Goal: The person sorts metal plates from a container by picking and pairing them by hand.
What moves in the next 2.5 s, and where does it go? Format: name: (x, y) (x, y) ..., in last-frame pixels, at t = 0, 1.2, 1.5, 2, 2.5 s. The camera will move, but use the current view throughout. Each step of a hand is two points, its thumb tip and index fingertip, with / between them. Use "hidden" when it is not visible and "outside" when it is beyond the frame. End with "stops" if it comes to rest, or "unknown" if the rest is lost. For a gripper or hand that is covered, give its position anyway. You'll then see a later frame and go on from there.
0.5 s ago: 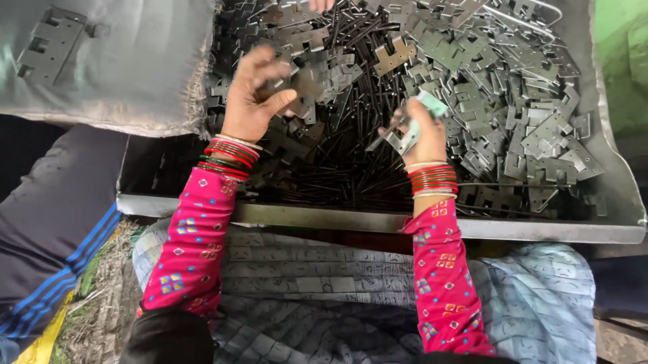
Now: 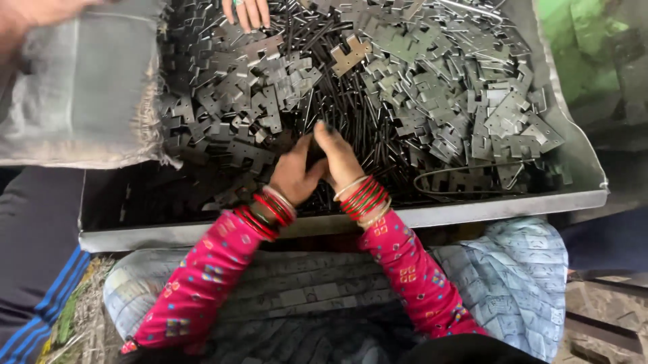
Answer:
silver notched metal plate: hidden hidden hidden (314, 148) (345, 116)
left hand: (322, 156)/(318, 141) (237, 114)/(231, 96) (252, 160)/(258, 144) (257, 135)/(247, 130) (238, 115)/(237, 117)
right hand: (324, 128)/(311, 131) (410, 118)/(413, 117) (433, 122)/(445, 111) (312, 158)/(307, 153) (336, 120)/(335, 116)

